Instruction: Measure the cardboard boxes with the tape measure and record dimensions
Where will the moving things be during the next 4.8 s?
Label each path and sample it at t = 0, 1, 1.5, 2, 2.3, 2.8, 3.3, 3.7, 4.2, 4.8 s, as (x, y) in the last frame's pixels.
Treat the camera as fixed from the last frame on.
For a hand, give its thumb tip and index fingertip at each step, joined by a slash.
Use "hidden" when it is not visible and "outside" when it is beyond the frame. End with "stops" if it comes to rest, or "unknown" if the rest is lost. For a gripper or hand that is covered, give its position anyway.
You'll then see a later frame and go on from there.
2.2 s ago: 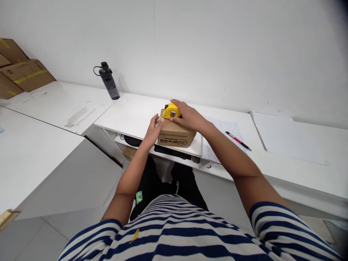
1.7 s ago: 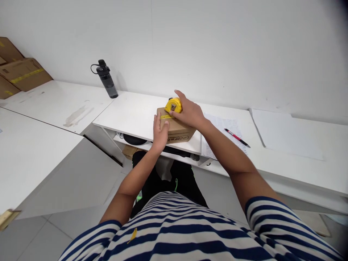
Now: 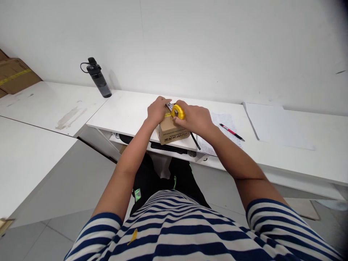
small cardboard box with yellow tape: (172, 128) (173, 122) (174, 123) (173, 117) stops
yellow tape measure: (178, 112) (184, 125) (169, 95) (167, 95) (165, 96) (170, 94) (176, 102) stops
red and black pen: (232, 132) (232, 132) (232, 132) (233, 124) (241, 124) (240, 124) (238, 124) (225, 120) (261, 134) (254, 135)
handwritten sheet of paper: (222, 134) (222, 134) (222, 134) (222, 134) (222, 134) (222, 134) (222, 134) (212, 123) stops
right hand: (176, 118)/(177, 107) (180, 128)/(182, 114) (165, 102)/(169, 88) (237, 126)/(242, 125) (242, 130)/(237, 132) (242, 130)/(237, 132) (238, 130)/(235, 131) (224, 126)/(223, 127) (246, 126)/(248, 131) (240, 131)/(242, 138)

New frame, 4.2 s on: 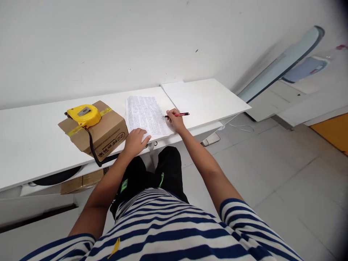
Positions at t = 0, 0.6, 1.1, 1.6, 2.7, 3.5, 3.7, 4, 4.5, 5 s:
small cardboard box with yellow tape: (97, 132) (97, 132) (97, 132) (97, 132) (97, 132) (97, 132) (97, 132) (97, 132) (97, 132) (98, 142)
yellow tape measure: (85, 115) (85, 115) (85, 115) (85, 115) (85, 115) (85, 115) (85, 115) (85, 115) (85, 115) (89, 121)
red and black pen: (177, 115) (174, 117) (176, 116) (178, 116) (177, 116) (177, 115) (176, 117) (170, 122) (160, 121) (160, 121)
left hand: (150, 138)/(148, 135) (149, 137)/(150, 135) (149, 137)/(149, 134) (149, 137)/(150, 134) (149, 137)/(150, 134) (148, 137)/(149, 134) (149, 138)/(150, 134) (148, 148)/(148, 136) (58, 122)/(66, 114) (69, 122)/(76, 113)
right hand: (167, 111)/(170, 115) (166, 117)/(169, 122) (167, 117)/(171, 123) (168, 115)/(171, 123) (169, 116)/(173, 123) (169, 116)/(173, 122) (168, 116)/(171, 123) (166, 120)/(165, 116) (142, 117)/(140, 109) (85, 129)/(85, 113)

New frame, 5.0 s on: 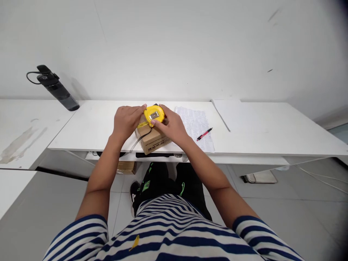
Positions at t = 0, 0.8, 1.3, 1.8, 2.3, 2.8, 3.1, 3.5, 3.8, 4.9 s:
small cardboard box with yellow tape: (153, 133) (156, 127) (161, 131) (161, 131) (161, 131) (161, 131) (161, 131) (161, 131) (161, 131) hidden
yellow tape measure: (154, 115) (167, 147) (164, 143) (195, 125) (203, 112) (186, 114) (187, 114) (198, 114) (210, 134) (185, 145)
left hand: (141, 113)/(145, 107) (138, 112)/(146, 112) (156, 120)/(151, 118) (140, 117)/(131, 124) (114, 136)/(108, 147) (148, 125)/(142, 136) (147, 126)/(138, 138) (137, 108)/(130, 116) (150, 120)/(142, 129) unknown
right hand: (152, 120)/(154, 108) (167, 150)/(167, 139) (161, 145)/(162, 135) (199, 130)/(207, 118) (210, 109)/(211, 105) (192, 115)/(191, 109) (192, 118)/(192, 110) (206, 119)/(206, 110) (213, 139)/(222, 127) (190, 145)/(186, 140)

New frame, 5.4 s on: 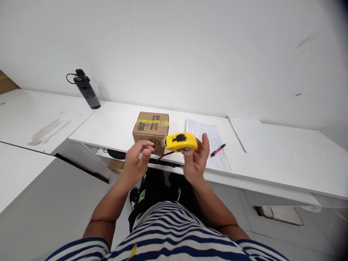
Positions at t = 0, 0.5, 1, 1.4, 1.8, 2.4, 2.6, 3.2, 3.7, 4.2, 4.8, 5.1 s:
yellow tape measure: (181, 142) (189, 147) (204, 130) (183, 128) (183, 127) (196, 161) (196, 157) (214, 156) (209, 148) stops
red and black pen: (218, 150) (218, 150) (218, 150) (218, 150) (218, 150) (218, 150) (218, 150) (218, 146) (242, 151) (247, 154) stops
left hand: (148, 146)/(143, 140) (141, 127)/(135, 137) (140, 117)/(135, 125) (146, 118)/(145, 128) (141, 114)/(135, 124) (181, 149)/(193, 162) (195, 150)/(199, 152) (218, 164)/(214, 154) (217, 152)/(211, 146) stops
right hand: (188, 150)/(201, 133) (192, 158)/(204, 144) (211, 135)/(214, 124) (189, 135)/(189, 123) (191, 137)/(191, 125) (200, 173)/(209, 157) (199, 171)/(199, 160) (229, 145)/(222, 140) (236, 145)/(234, 149) (230, 146)/(233, 156) stops

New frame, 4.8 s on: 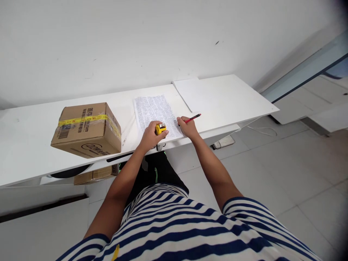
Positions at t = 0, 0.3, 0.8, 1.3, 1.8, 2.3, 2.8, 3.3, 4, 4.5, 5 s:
yellow tape measure: (161, 128) (161, 128) (161, 128) (154, 129) (152, 129) (151, 131) (154, 143) (142, 159) (154, 115) (129, 118) (122, 121)
red and black pen: (190, 119) (190, 119) (190, 119) (191, 120) (191, 119) (192, 122) (177, 124) (169, 121) stops
left hand: (167, 131)/(162, 125) (167, 131)/(162, 125) (166, 130)/(162, 124) (154, 121)/(152, 118) (150, 121)/(147, 118) (150, 126)/(144, 125) (155, 134)/(149, 141) (132, 148)/(123, 156) (22, 124)/(28, 136) (74, 123)/(68, 129) (61, 123)/(66, 137)
right hand: (177, 118)/(181, 126) (177, 119)/(181, 126) (178, 119)/(183, 126) (179, 119)/(183, 126) (180, 119)/(186, 125) (180, 116)/(181, 124) (182, 122)/(181, 117) (136, 171)/(141, 144) (154, 122)/(161, 107) (130, 121)/(132, 109) (126, 129)/(128, 113)

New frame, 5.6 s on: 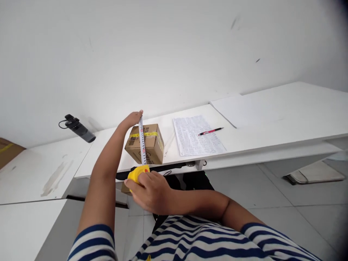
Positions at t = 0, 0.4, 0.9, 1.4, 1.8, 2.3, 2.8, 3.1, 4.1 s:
small cardboard box with yellow tape: (145, 144) (145, 144) (145, 144) (149, 145) (139, 146) (157, 139) stops
yellow tape measure: (138, 174) (140, 153) (151, 149) (188, 137) (190, 133) (174, 137) (182, 133) (196, 118) (184, 135)
left hand: (145, 110)/(140, 120) (152, 122)/(142, 125) (147, 110)/(139, 121) (159, 129)/(155, 127) (120, 137)/(133, 139) (156, 143)/(158, 152) (144, 143)/(141, 149) (125, 137)/(122, 142) (138, 149)/(137, 160)
right hand: (133, 187)/(127, 182) (135, 157)/(133, 149) (145, 157)/(152, 137) (194, 148)/(210, 134) (196, 130)/(192, 129) (174, 141)/(181, 130) (181, 142)/(188, 123) (196, 121)/(201, 107) (180, 147)/(189, 117)

